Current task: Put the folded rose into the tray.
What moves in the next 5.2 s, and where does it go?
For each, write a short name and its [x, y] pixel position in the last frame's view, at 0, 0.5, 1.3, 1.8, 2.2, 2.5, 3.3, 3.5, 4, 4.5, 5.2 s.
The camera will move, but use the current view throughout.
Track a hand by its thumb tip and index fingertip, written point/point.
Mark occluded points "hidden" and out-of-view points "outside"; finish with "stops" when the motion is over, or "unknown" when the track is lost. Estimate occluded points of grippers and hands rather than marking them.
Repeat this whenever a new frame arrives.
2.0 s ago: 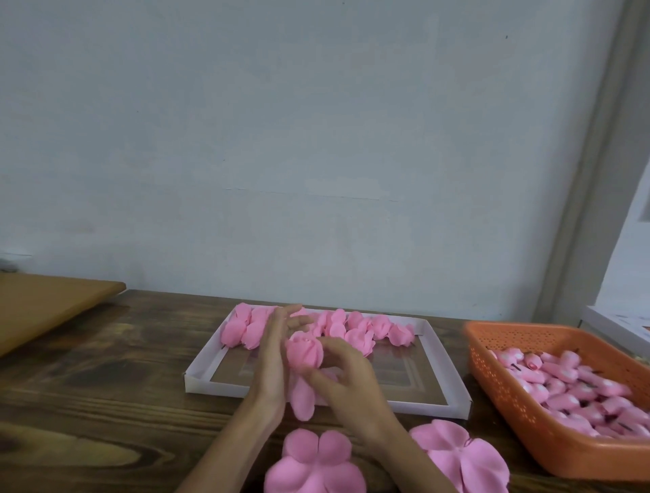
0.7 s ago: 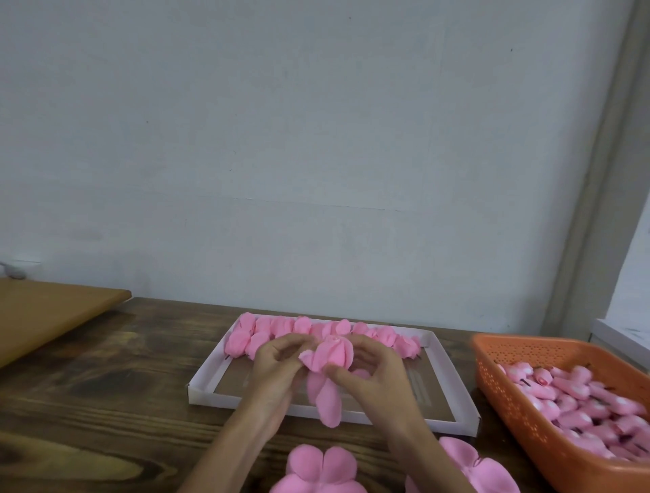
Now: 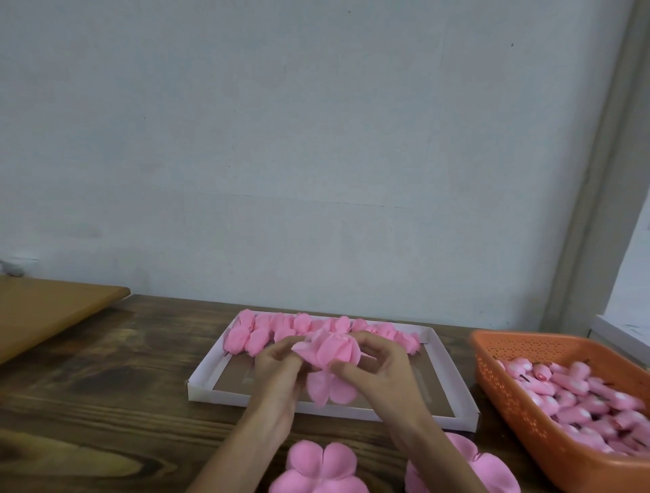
pink foam rose: [331, 358] [331, 362] [354, 337] [351, 341] [344, 347] [334, 353] [292, 371] [288, 375] [289, 381] [289, 381] [287, 372]
left hand: [304, 360]/[314, 347] [312, 345]/[323, 340] [345, 369]/[333, 331] [339, 369]/[332, 332] [335, 360]/[327, 352] [334, 330]/[334, 333] [265, 333]/[296, 351] [257, 337]/[281, 356] [248, 338]/[280, 357] [262, 337]/[283, 362] [256, 331]/[287, 349]
right hand: [333, 364]/[330, 345] [334, 370]/[331, 343] [359, 338]/[351, 333] [351, 341]/[341, 337] [343, 348]/[325, 342] [323, 356]/[309, 342] [291, 393]/[303, 353] [302, 402]/[303, 355] [319, 379]/[322, 347] [308, 380]/[307, 359] [303, 391]/[295, 386]

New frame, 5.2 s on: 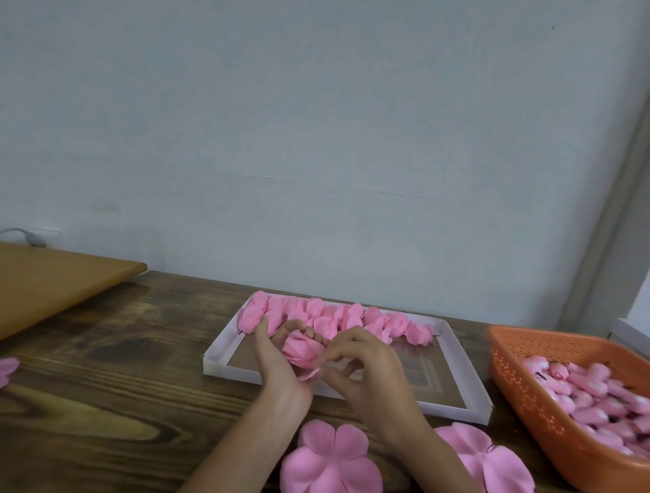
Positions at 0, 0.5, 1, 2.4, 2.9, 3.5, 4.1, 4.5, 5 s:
pink foam rose: [303, 353] [310, 349] [315, 354] [318, 368] [327, 368] [340, 358] [365, 333] [380, 324] [381, 323]
left hand: [272, 311]/[303, 330] [285, 301]/[320, 329] [292, 300]/[328, 326] [305, 299]/[332, 336] [295, 296]/[347, 326] [291, 298]/[352, 329] [332, 314]/[347, 340] [349, 361]/[359, 375] [358, 339]/[353, 329]
right hand: [318, 372]/[311, 366] [323, 356]/[316, 354] [328, 357]/[322, 352] [326, 373]/[313, 352] [329, 383]/[305, 347] [335, 366]/[334, 336] [361, 345]/[367, 318] [373, 330]/[386, 306] [375, 332]/[385, 304]

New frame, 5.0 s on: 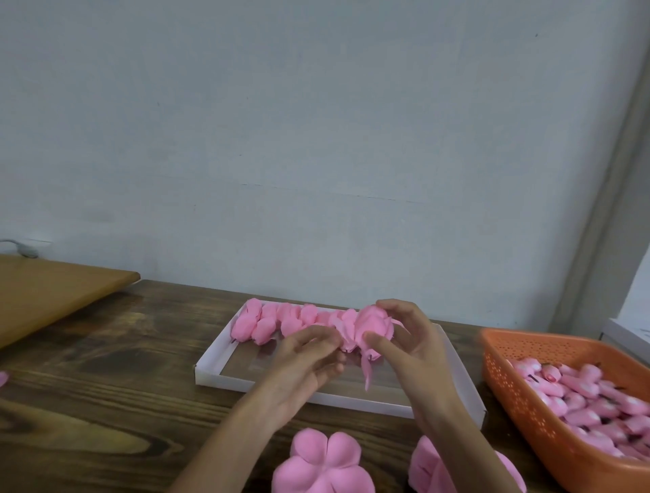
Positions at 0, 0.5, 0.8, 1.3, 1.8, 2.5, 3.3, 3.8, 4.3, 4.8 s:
pink foam rose: [372, 329] [362, 334] [355, 336] [344, 344] [335, 353] [329, 364] [287, 357] [283, 356] [284, 353] [286, 352]
left hand: [348, 346]/[345, 336] [349, 344]/[343, 316] [339, 334]/[336, 327] [323, 328]/[329, 320] [293, 319]/[332, 329] [317, 323]/[344, 342] [271, 321]/[298, 340] [265, 321]/[299, 343] [267, 319]/[305, 338] [271, 317]/[307, 335]
right hand: [366, 338]/[376, 310] [360, 347]/[368, 317] [353, 351]/[360, 321] [337, 355]/[348, 329] [331, 364]/[338, 334] [316, 374]/[326, 346] [303, 400]/[316, 387] [300, 393]/[303, 391] [305, 393]/[305, 388] [307, 396]/[304, 389]

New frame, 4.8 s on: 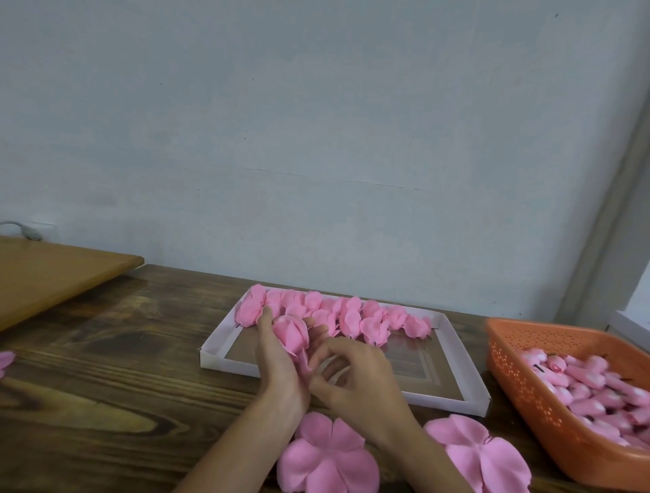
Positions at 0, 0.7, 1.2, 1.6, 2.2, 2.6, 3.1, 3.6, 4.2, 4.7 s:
pink foam rose: [291, 336] [297, 335] [298, 338] [294, 338] [309, 341] [310, 340] [313, 340] [332, 345] [332, 351] [337, 347]
left hand: [276, 302]/[312, 321] [279, 299]/[314, 320] [285, 299]/[313, 324] [280, 300]/[307, 325] [290, 303]/[323, 340] [292, 304]/[325, 346] [297, 305]/[329, 340] [324, 298]/[356, 319] [356, 401]/[362, 317] [372, 388]/[359, 308]
right hand: [313, 381]/[309, 374] [315, 367]/[317, 363] [311, 361]/[311, 359] [309, 374]/[306, 356] [312, 364]/[319, 337] [320, 366]/[322, 346] [312, 358]/[327, 341] [326, 359]/[322, 318] [329, 366]/[326, 330] [334, 360]/[329, 334]

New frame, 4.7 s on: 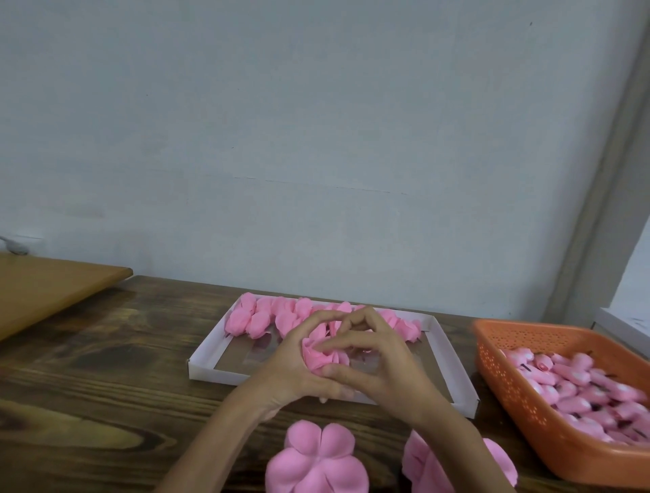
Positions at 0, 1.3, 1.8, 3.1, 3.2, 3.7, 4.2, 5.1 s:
pink foam rose: [323, 354] [314, 327] [299, 333] [293, 334] [293, 336] [300, 352] [302, 357] [354, 329]
left hand: [359, 394]/[346, 314] [344, 334]/[349, 310] [348, 335]/[340, 340] [337, 327]/[311, 343] [334, 324]/[307, 340] [284, 290]/[318, 332] [294, 293]/[325, 332] [306, 297]/[311, 303]
right hand: [320, 367]/[314, 342] [317, 342]/[314, 327] [307, 332]/[293, 343] [298, 345]/[285, 365] [305, 341]/[296, 394] [312, 363]/[302, 334] [306, 366]/[303, 340] [350, 331]/[353, 321]

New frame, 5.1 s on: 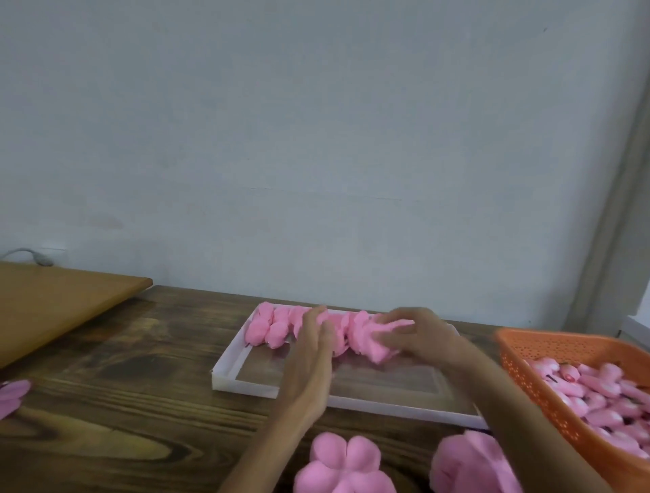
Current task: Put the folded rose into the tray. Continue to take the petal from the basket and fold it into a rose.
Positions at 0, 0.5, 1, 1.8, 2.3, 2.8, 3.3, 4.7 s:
pink foam rose: [377, 341] [418, 354] [418, 354] [414, 358] stops
pink five-lobed petal sheet: [343, 470] [344, 464] [346, 475] [345, 461] [339, 396] [340, 344] [349, 436] [340, 391]
left hand: [331, 309]/[333, 314] [350, 444]/[334, 438] [322, 439]/[325, 432] [342, 426]/[330, 418] [323, 373]/[312, 370] [314, 339]/[327, 336] [348, 421]/[360, 389] [331, 379]/[326, 376]
right hand: [372, 342]/[374, 332] [483, 308]/[506, 310] [568, 416]/[553, 396] [435, 368]/[413, 358] unknown

